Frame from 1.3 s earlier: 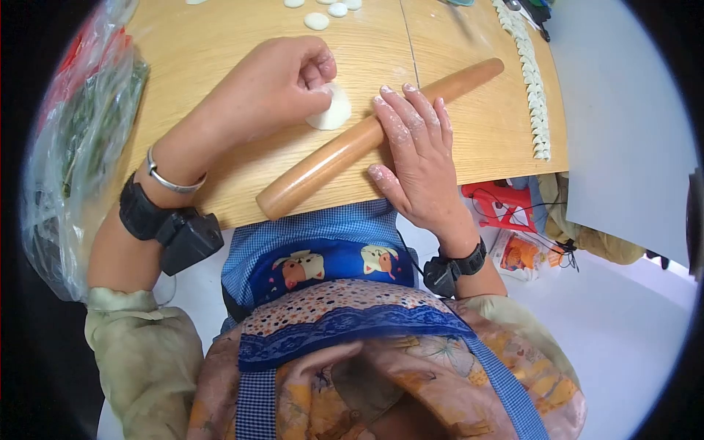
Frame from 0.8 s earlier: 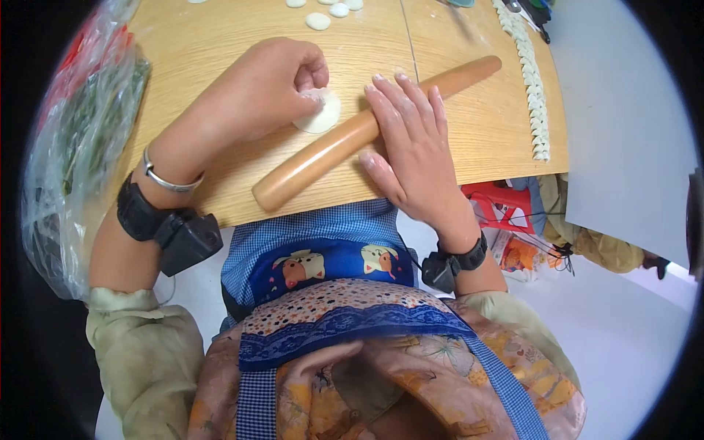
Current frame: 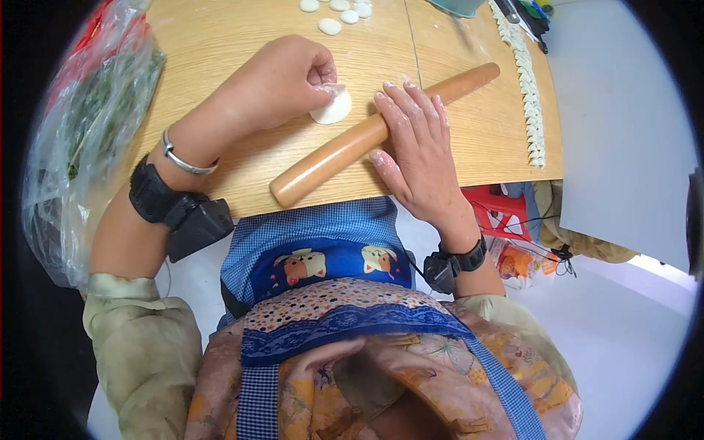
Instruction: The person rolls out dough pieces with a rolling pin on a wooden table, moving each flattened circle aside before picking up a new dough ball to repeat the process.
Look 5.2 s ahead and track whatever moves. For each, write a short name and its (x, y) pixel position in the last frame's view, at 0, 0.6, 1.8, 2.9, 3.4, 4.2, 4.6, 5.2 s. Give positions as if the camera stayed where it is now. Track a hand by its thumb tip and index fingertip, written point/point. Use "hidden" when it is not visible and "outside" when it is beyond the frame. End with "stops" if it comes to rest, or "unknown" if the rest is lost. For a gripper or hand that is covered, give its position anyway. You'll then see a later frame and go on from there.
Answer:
wooden rolling pin: (388, 123) (376, 101) (395, 116) (393, 126) (381, 101) (385, 108) (387, 111) (395, 122)
flat white dough circle: (330, 103) (331, 97) (333, 92) (335, 118) (344, 100) (329, 112) (320, 101) (322, 103)
left hand: (328, 90)/(321, 86) (333, 81)/(315, 84) (334, 75)/(324, 77) (334, 92)/(319, 87) (330, 99)/(320, 94) (337, 97)/(339, 100) (323, 83)/(317, 76) (324, 84)/(321, 75)
right hand: (369, 153)/(380, 103) (347, 96)/(356, 59) (366, 145)/(381, 96) (376, 165)/(386, 106) (347, 110)/(358, 61) unknown

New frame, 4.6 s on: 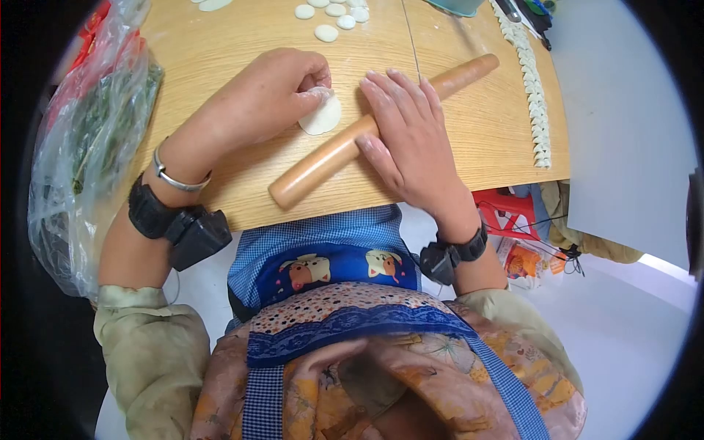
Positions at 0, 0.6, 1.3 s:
left hand: (321, 93)/(315, 86) (321, 94)/(319, 85) (307, 108)/(313, 96)
right hand: (357, 138)/(368, 86) (375, 161)/(383, 107) unknown

